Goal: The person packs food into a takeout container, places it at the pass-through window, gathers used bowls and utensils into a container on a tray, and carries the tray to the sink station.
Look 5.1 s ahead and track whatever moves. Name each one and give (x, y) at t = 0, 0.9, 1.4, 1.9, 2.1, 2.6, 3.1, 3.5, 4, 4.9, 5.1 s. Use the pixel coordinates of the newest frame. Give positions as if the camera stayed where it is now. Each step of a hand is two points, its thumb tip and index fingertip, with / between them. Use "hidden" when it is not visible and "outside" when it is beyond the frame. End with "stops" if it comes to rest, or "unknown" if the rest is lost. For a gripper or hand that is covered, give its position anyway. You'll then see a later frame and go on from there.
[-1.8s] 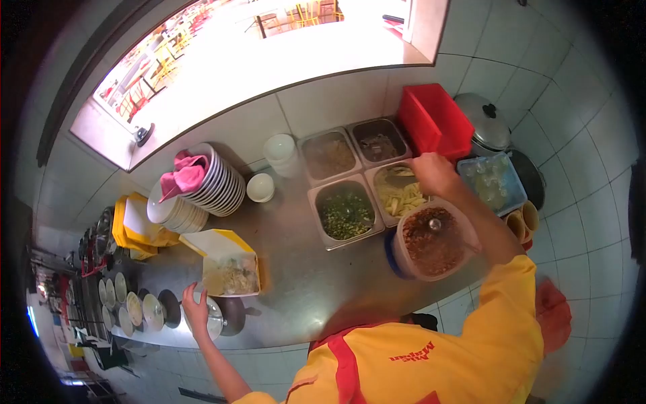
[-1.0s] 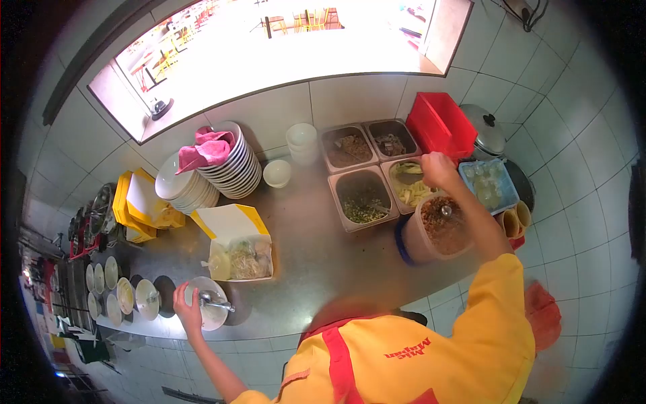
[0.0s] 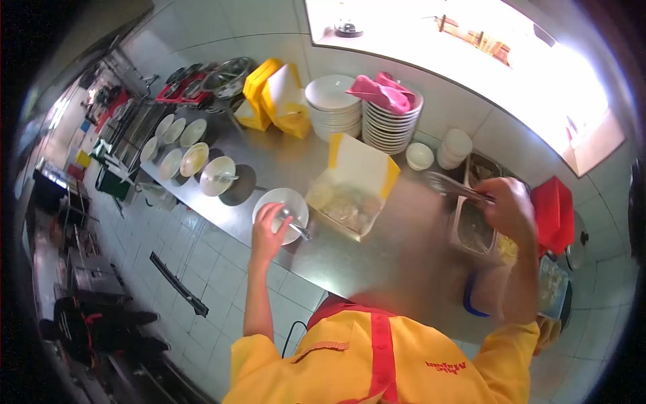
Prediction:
metal tongs: (459, 189) (543, 239) (523, 231) (522, 230) (522, 229) (514, 234) (492, 216) (376, 192) (437, 213) (512, 242) (512, 242)
left hand: (289, 219)/(281, 207) (288, 227)/(284, 218) (295, 232)/(291, 222) (292, 232)/(288, 223) (290, 233)/(285, 224) (294, 232)/(290, 223) (293, 234)/(288, 224) (283, 239)/(278, 230) (328, 232)/(326, 230) (418, 324)/(419, 321) (393, 331)/(393, 328)
right hand: (489, 203)/(480, 192) (554, 252)/(558, 248) (534, 234)/(535, 236) (534, 234)/(534, 234) (534, 234)/(534, 234) (524, 240)/(525, 241) (513, 230)/(510, 229) (387, 196)/(383, 188) (537, 258)/(541, 254) (483, 349)/(481, 349) (484, 345)/(481, 345)

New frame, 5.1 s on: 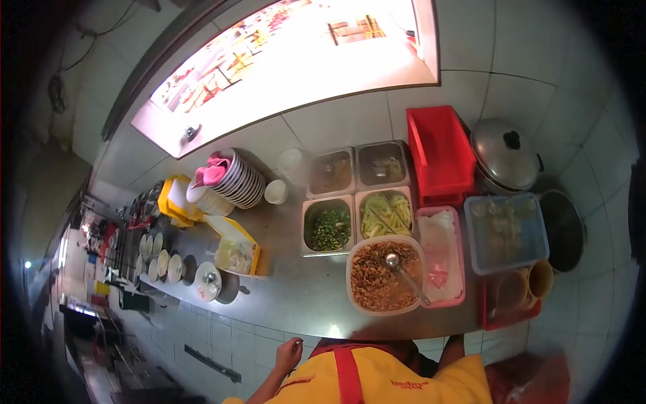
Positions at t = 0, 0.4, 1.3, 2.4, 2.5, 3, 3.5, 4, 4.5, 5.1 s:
golden fried wonton cracker: hidden hidden hidden hidden hidden hidden (204, 236) (241, 259) stops
left hand: (302, 344)/(301, 342) (298, 363)/(296, 363) (284, 354)/(283, 354) (231, 314)/(232, 315) (222, 303)/(225, 305) (188, 216)/(186, 207) (184, 239)/(182, 235) (191, 218)/(191, 214) (186, 217)/(187, 212) (190, 215)/(184, 204)
right hand: (470, 323)/(469, 325) (472, 321)/(470, 322) (432, 344)/(432, 346) (254, 318)/(252, 306) (253, 311)/(251, 299) (290, 322)/(290, 314) (266, 270)/(266, 265) (247, 275)/(247, 270) (239, 291)/(241, 286) (239, 289)/(242, 285)

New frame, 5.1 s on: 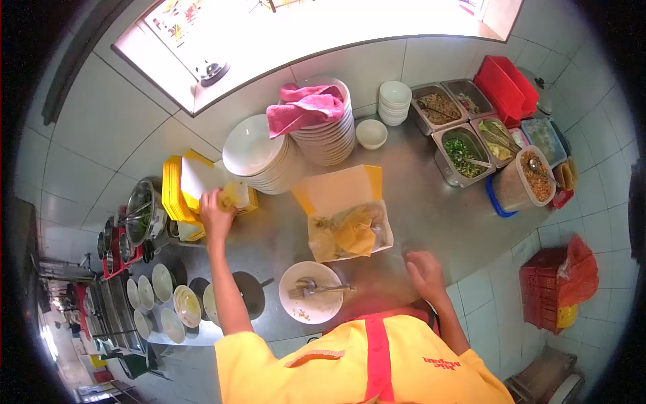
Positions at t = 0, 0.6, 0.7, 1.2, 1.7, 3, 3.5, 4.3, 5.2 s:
yellow takeout box of noodles: (347, 220) (346, 222) (343, 223) (390, 182) (381, 9) (376, 3) stops
white bowl with red specks: (311, 292) (311, 292) (311, 292) (311, 292) (311, 292) (311, 292) (321, 278) stops
white bowl with sauce traces: (211, 303) (211, 303) (211, 303) (211, 303) (211, 303) (211, 303) (211, 303) (236, 333) (167, 348)
metal fork: (260, 285) (260, 285) (260, 285) (260, 285) (260, 285) (260, 285) (260, 285) (260, 285) (205, 328)
left hand: (234, 205)/(221, 188) (303, 223)/(295, 216) (307, 238)/(307, 229) (341, 197)/(341, 195) (311, 20)/(319, 27) (271, 328)/(270, 323) (304, 297)/(300, 287) (247, 348)/(242, 341) (173, 366)/(168, 356)
right hand: (412, 263)/(411, 256) (383, 239)/(389, 226) (385, 237)/(387, 226) (447, 213)/(446, 205) (426, 25)/(421, 31) (333, 286)/(337, 267) (349, 289)/(347, 280) (344, 283)/(348, 257) (192, 356)/(189, 354)

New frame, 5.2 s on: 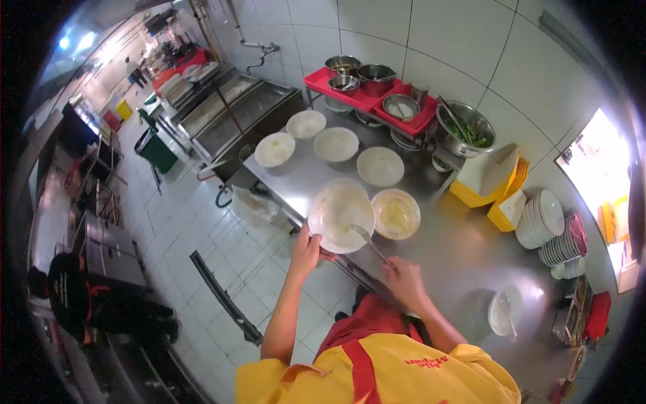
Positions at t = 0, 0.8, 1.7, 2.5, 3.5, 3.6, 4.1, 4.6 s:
white bowl with sauce traces: (341, 215) (342, 203) (342, 203) (342, 203) (344, 203) (338, 199) (333, 127) hidden
yellow-stained white bowl: (396, 214) (396, 214) (396, 214) (396, 214) (395, 214) (396, 216) (391, 167) (334, 130)
used white bowl: (275, 149) (275, 149) (282, 146) (340, 146) hidden hidden hidden hidden
used white bowl: (381, 167) (381, 167) (381, 167) (378, 154) (338, 138) (338, 138) hidden hidden
used white bowl: (306, 124) (306, 124) (331, 130) hidden hidden hidden hidden hidden
left hand: (320, 236)/(319, 220) (292, 185)/(287, 184) (261, 149)/(269, 140) (322, 140)/(325, 124) (326, 197)/(334, 193) (319, 191)/(329, 182) (314, 125)/(321, 121) (278, 144)/(285, 146)
right hand: (392, 264)/(390, 260) (337, 106)/(332, 108) (348, 137)/(354, 138) (394, 155)/(400, 155) (398, 232)/(403, 230) (397, 234)/(403, 231) (401, 188)/(407, 180) (350, 133)/(357, 136)

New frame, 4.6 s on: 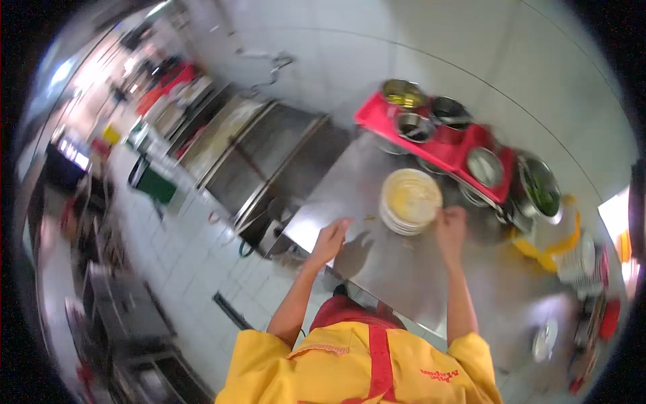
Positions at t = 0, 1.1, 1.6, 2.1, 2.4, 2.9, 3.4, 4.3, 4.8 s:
long-handled noodle strainer: (264, 184) (131, 261) (108, 198) (122, 113) (147, 86) (161, 74) hidden hidden hidden
left hand: (346, 223)/(351, 220) (98, 241)/(103, 249) (82, 172)/(87, 178) (95, 123)/(102, 120) (127, 88)/(134, 87) (149, 65)/(150, 69) (135, 76)/(137, 70) (169, 302)/(175, 305) (265, 375)/(276, 372)
right hand: (439, 210)/(446, 212) (176, 229)/(181, 228) (143, 187)/(148, 185) (150, 155)/(153, 156) (147, 133)/(150, 134) (144, 133)/(147, 134) (139, 165)/(143, 167) (159, 304)/(161, 300) outside/(252, 400)

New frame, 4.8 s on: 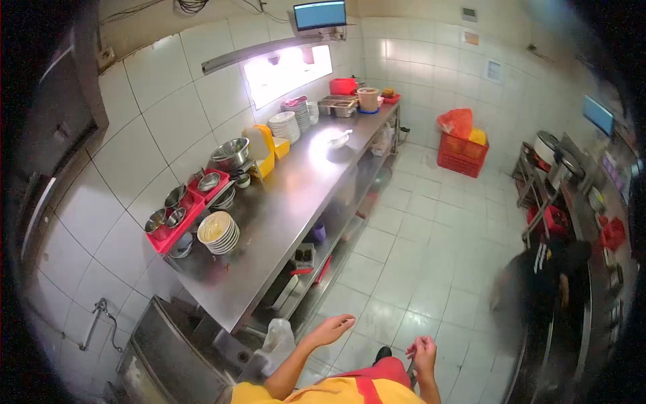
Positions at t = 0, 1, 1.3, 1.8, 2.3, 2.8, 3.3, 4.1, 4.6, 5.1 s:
white bowl with red specks: (337, 139) (333, 134) (327, 137) (280, 186) (253, 200) (253, 200) (253, 200) hidden hidden hidden
metal spoon and fork pair: (342, 135) (342, 135) (329, 145) (286, 190) (217, 198) (217, 194) (217, 194) (217, 194) (217, 194) hidden
yellow-stained white bowl: (215, 227) (215, 227) (215, 227) (215, 227) (215, 227) (214, 231) (219, 215) (261, 202) (260, 209) hidden
left hand: (355, 321)/(355, 318) (334, 144)/(326, 150) (323, 161)/(319, 161) (284, 215)/(274, 219) (238, 246)/(243, 251) (198, 244)/(210, 246) (199, 223)/(207, 225) (243, 210)/(253, 224) (270, 226)/(274, 227) (389, 263)/(393, 257)
right hand: (422, 336)/(417, 341) (358, 159)/(359, 160) (334, 139)/(332, 134) (293, 184)/(291, 185) (227, 200)/(223, 202) (223, 208)/(220, 205) (215, 195)/(224, 210) (254, 185)/(267, 194) (297, 169)/(299, 174) (401, 206)/(405, 205)

